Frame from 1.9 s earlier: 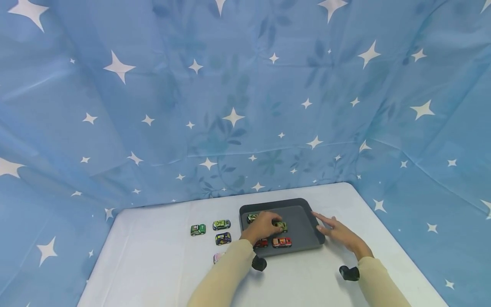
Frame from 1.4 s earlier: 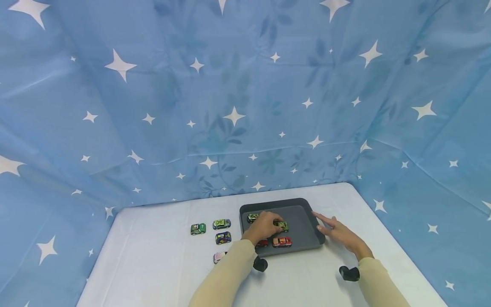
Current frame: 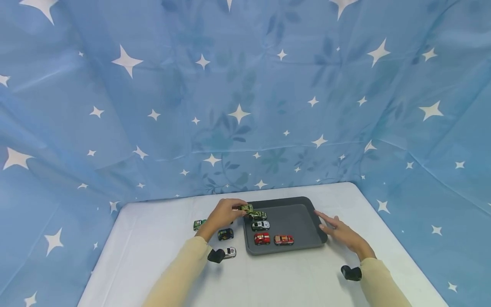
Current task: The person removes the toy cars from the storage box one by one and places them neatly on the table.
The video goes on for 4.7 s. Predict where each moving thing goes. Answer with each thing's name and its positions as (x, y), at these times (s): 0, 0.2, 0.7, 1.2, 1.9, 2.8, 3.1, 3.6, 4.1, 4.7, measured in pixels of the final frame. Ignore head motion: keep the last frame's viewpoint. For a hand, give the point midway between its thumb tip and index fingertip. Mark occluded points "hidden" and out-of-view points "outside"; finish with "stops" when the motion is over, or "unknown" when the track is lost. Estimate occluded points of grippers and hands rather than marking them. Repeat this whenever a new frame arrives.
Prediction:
olive green toy car: (245, 208) (238, 210) (213, 221) (200, 233) (200, 239) stops
left hand: (251, 209) (243, 211) (219, 222) (204, 235) (204, 240) (202, 228) (206, 218) (228, 209) (251, 209) (273, 217)

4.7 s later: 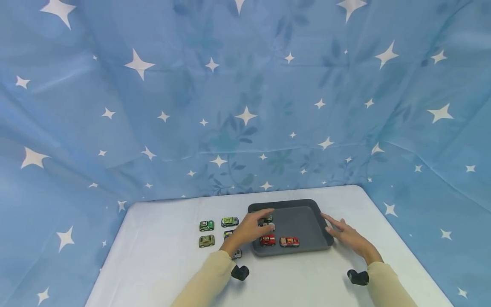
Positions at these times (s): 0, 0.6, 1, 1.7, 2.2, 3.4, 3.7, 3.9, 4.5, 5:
orange and red toy race car: (289, 242) (289, 242) (291, 241) (292, 241) (289, 234) (232, 232) (219, 238) (214, 243) (206, 255) (205, 258)
left hand: (279, 219) (296, 231) (298, 240) (300, 243) (295, 237) (238, 233) (224, 241) (218, 244) (210, 257) (210, 258)

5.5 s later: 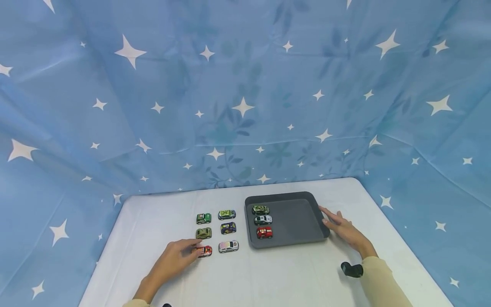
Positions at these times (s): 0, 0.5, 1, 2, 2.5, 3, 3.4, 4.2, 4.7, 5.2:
green camouflage toy car: (260, 210) (260, 210) (260, 210) (260, 210) (262, 209) (264, 208) (258, 199) (225, 200) (201, 203) (184, 211)
left hand: (205, 247) (205, 217) (232, 197) (270, 203) (267, 211) (269, 209) (264, 200) (231, 201) (206, 205) (189, 213)

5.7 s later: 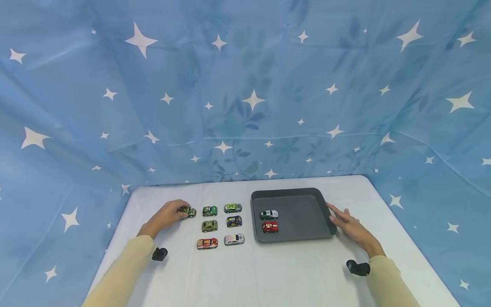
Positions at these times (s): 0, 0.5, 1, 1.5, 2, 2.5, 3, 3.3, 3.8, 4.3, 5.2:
white and black toy police car: (269, 215) (269, 215) (269, 215) (269, 215) (269, 215) (269, 215) (269, 215) (269, 215) (270, 213) (271, 211) (231, 208)
left hand: (192, 212) (192, 214) (195, 196) (208, 184) (238, 179) (260, 182) (279, 197) (280, 207) (276, 215) (277, 213) (236, 209)

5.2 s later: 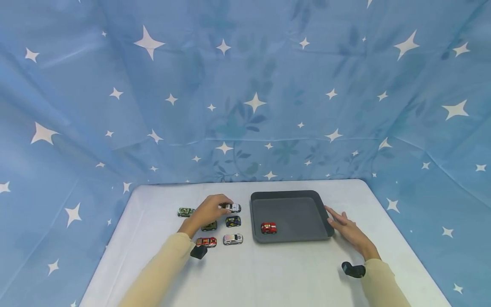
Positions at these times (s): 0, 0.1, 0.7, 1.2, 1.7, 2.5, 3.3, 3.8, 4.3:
white and black toy police car: (231, 207) (225, 207) (194, 216) (186, 224) stops
left hand: (236, 209) (230, 209) (200, 216) (191, 225) (188, 227) (190, 204) (228, 191) (252, 193) (271, 199)

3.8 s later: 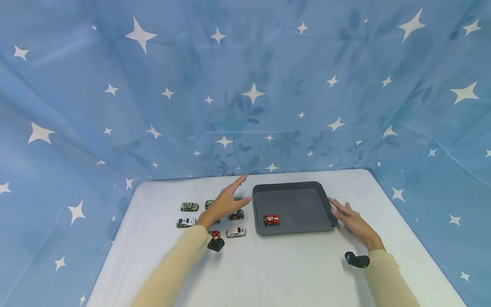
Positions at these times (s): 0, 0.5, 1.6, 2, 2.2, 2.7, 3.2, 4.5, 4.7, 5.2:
short red toy car: (272, 220) (272, 220) (272, 219) (272, 219) (272, 219) (272, 219) (272, 216) (219, 214) (211, 217) (190, 225)
left hand: (253, 187) (273, 193) (283, 212) (282, 219) (281, 221) (280, 221) (281, 217) (226, 214) (217, 216) (196, 227)

